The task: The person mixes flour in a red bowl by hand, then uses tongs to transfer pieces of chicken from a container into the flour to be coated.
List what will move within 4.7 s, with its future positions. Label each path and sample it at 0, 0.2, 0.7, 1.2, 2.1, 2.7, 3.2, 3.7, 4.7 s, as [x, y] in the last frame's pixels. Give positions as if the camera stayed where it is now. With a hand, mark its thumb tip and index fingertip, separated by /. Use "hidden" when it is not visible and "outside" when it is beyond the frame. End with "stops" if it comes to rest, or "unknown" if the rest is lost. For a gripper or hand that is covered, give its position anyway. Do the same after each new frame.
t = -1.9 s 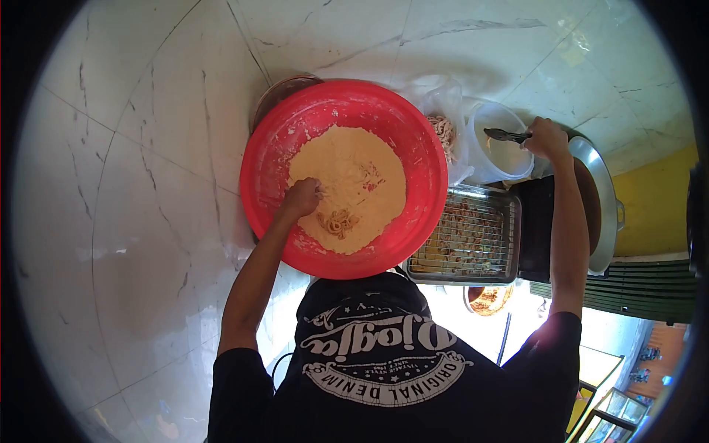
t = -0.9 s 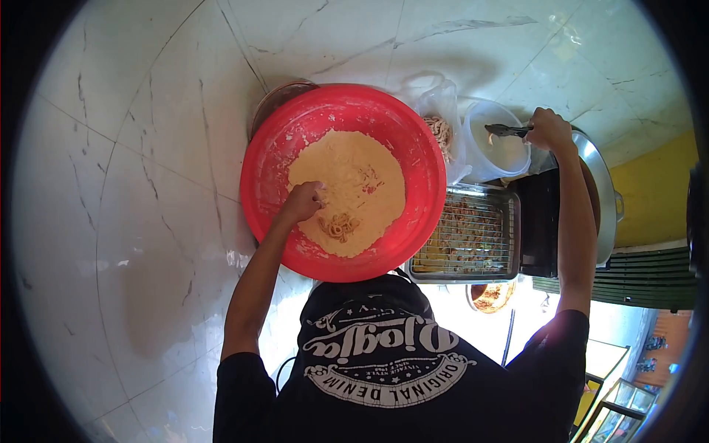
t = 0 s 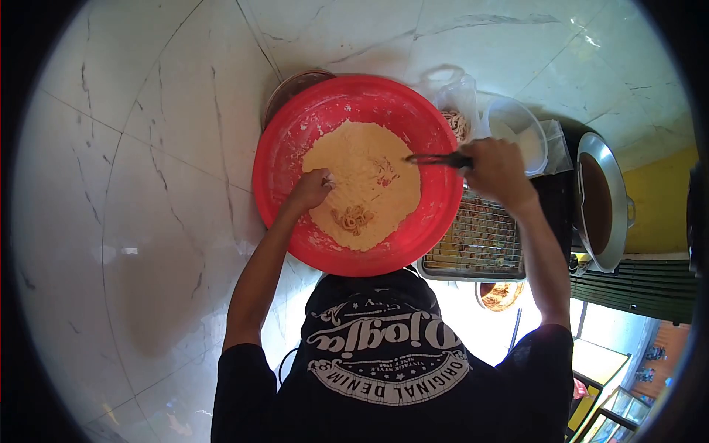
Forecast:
black kitchen tongs: [441, 159] [387, 209] [396, 193] [393, 183] [525, 127] [515, 149] [523, 141] [516, 154] [527, 131]
small pale chicken strip: hidden hidden [339, 177] [349, 176] [497, 122] [501, 132] [504, 138] [505, 135] [507, 130]
left hand: [331, 185]/[329, 184] [333, 187]/[332, 183] [334, 186]/[336, 186] [346, 184]/[347, 176] [367, 182]/[370, 181] [340, 173]/[336, 171] [342, 175]/[337, 169] [342, 178]/[340, 173] [334, 178]/[332, 175]
right hand: [468, 167]/[465, 162] [417, 210]/[415, 204] [421, 201]/[423, 192] [414, 196]/[415, 176] [543, 143]/[545, 130] [533, 155]/[532, 147] [542, 152]/[545, 141] [531, 159]/[534, 151] [542, 149]/[552, 136]

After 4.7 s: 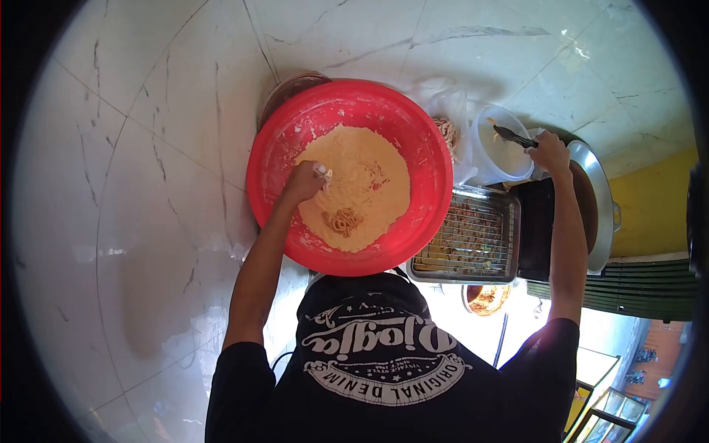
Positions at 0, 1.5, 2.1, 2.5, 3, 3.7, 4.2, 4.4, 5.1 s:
black kitchen tongs: [515, 137] [388, 193] [409, 179] [485, 134] [501, 150] [511, 142] stops
small pale chicken strip: [326, 172] [333, 179] [372, 176] [444, 123] [467, 127] [491, 133] stops
left hand: [326, 180]/[325, 177] [334, 184]/[331, 178] [353, 173]/[355, 165] [364, 171]/[369, 169] [362, 176]/[367, 173] [332, 180]/[330, 179] [335, 180]/[333, 175] [334, 173]/[331, 169] [334, 178]/[332, 176]
right hand: [529, 155]/[539, 142] [411, 204]/[415, 190] [433, 189]/[430, 171] [505, 153]/[505, 138] [518, 158]/[519, 151] [529, 154]/[532, 147] [529, 155]/[534, 145] [529, 153]/[533, 143] [530, 152]/[536, 140]

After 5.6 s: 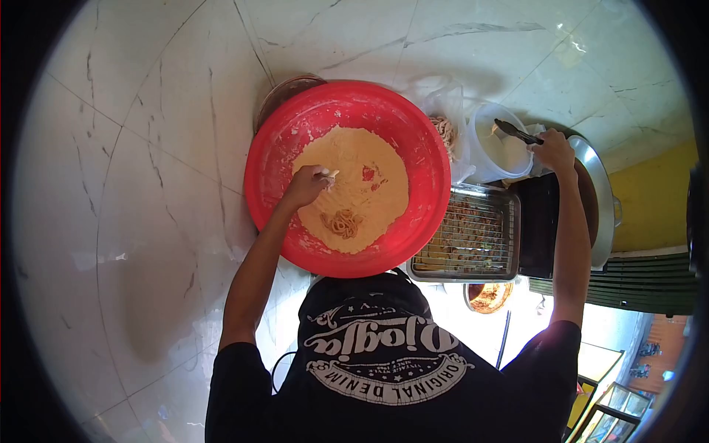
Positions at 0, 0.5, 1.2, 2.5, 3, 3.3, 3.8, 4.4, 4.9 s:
black kitchen tongs: [518, 133] [472, 133] [393, 190] [502, 155] [523, 132] [516, 134] [500, 148] [517, 137] [477, 131]
small pale chicken strip: [494, 128] [432, 129] hidden hidden hidden hidden hidden hidden hidden
small pale chicken strip: [333, 174] [321, 170] [332, 180] hidden [498, 130] [493, 130] [492, 129] [491, 127] [437, 115]
left hand: [331, 180]/[330, 179] [323, 178]/[323, 174] [334, 185]/[334, 179] [329, 190]/[324, 180] [334, 194]/[329, 187] [332, 194]/[326, 190] [322, 203]/[311, 193] [304, 200]/[295, 187] [303, 201]/[296, 190]
right hand: [532, 150]/[541, 137] [494, 149]/[497, 136] [415, 203]/[417, 189] [520, 159]/[521, 152] [539, 149]/[544, 133] [532, 147]/[539, 132] [512, 159]/[517, 146] [529, 152]/[538, 139] [497, 149]/[499, 134]

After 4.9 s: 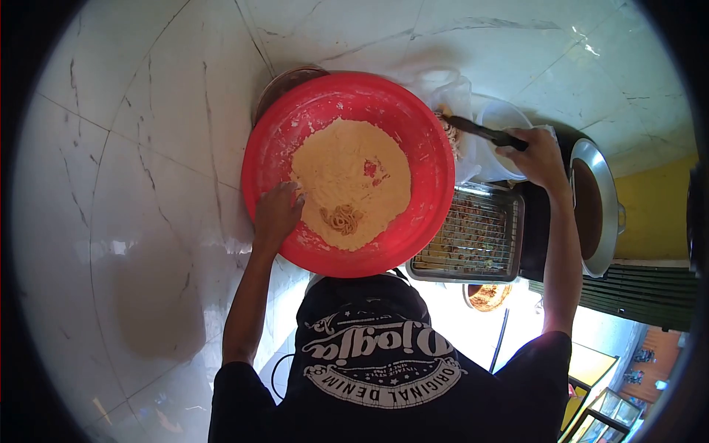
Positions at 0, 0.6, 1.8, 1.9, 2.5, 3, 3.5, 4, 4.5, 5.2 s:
black kitchen tongs: [485, 132] [416, 188] [500, 154] [497, 154] [504, 145] [510, 142] [507, 163] [502, 147] [504, 149] [499, 142]
right hand: [505, 152]/[508, 137] [439, 207]/[438, 184] [507, 162]/[510, 151] [507, 162]/[507, 153] [522, 154]/[521, 144] [520, 158]/[531, 141] [508, 174]/[514, 157] [515, 160]/[517, 146] [507, 163]/[518, 145] [511, 154]/[510, 140]

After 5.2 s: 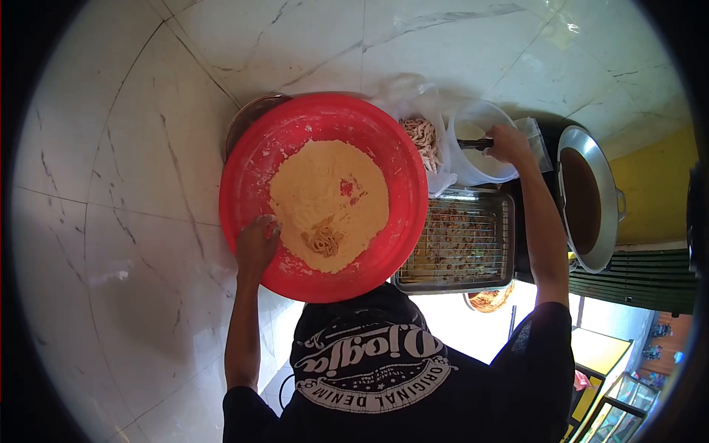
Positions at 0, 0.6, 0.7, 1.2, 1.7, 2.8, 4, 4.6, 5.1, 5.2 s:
black kitchen tongs: [476, 144] [495, 129] [495, 128] [495, 132] [492, 136] [345, 223] [433, 151] [436, 165] [442, 178] [442, 178]
small pale chicken strip: hidden [463, 131] [463, 130] [464, 131] [465, 135] [350, 209] hidden hidden hidden hidden
right hand: [490, 155]/[489, 140] [515, 142]/[519, 124] [516, 142]/[520, 123] [518, 143]/[523, 125] [519, 144]/[528, 125] [422, 208]/[418, 196] [487, 165]/[500, 148] [459, 176]/[475, 154] [452, 152]/[469, 140] [418, 143]/[422, 137]

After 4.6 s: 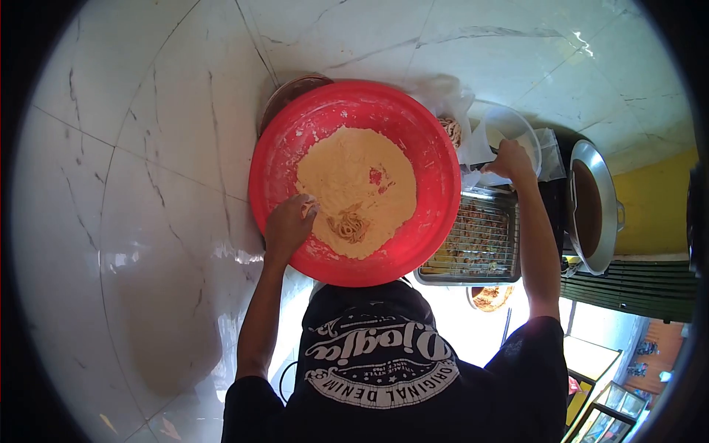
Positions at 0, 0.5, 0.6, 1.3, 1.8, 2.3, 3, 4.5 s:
black kitchen tongs: [485, 158] [498, 170] stops
clump of battered chicken strips: [349, 226] [349, 226] [349, 226] [349, 226] [353, 230] [356, 235] [360, 242] [362, 236]
left hand: [314, 207]/[308, 200] [317, 205]/[311, 198] [319, 194]/[315, 188] [350, 208]/[345, 218] [346, 215]/[346, 227] [343, 189]/[342, 197] [356, 215]/[357, 229] [353, 213]/[353, 225]
right hand: [488, 174]/[502, 155] [486, 151]/[500, 142] [466, 138]/[467, 133] [359, 206]/[363, 213] [360, 207]/[365, 220] [367, 194]/[373, 198] [361, 215]/[365, 224] [362, 210]/[375, 223]

